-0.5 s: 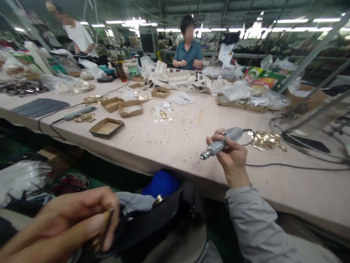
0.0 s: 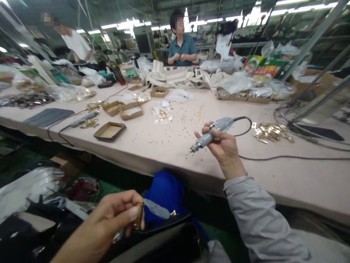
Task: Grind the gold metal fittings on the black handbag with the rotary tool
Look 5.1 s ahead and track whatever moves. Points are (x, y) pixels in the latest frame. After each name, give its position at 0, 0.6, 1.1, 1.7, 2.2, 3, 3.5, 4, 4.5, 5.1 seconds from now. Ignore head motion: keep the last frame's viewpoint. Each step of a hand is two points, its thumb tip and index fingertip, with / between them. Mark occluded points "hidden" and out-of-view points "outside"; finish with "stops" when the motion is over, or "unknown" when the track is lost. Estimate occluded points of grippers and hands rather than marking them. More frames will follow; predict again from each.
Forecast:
gray corded rotary tool: (212, 135) (189, 130) (185, 130) (187, 132) (184, 153) (183, 156) (184, 156) (185, 155) (185, 162) (178, 165)
black handbag with gold fittings: hidden (172, 193) (172, 190) (169, 194) (169, 218) (167, 223) (168, 223) (169, 223) (171, 223) (172, 225)
right hand: (213, 127)/(215, 119) (183, 128)/(190, 123) (179, 129)/(186, 123) (183, 129)/(189, 124) (179, 150)/(184, 142) (177, 152)/(184, 145) (177, 152)/(184, 145) (177, 153)/(185, 145) (177, 158)/(187, 149) (163, 170)/(175, 153)

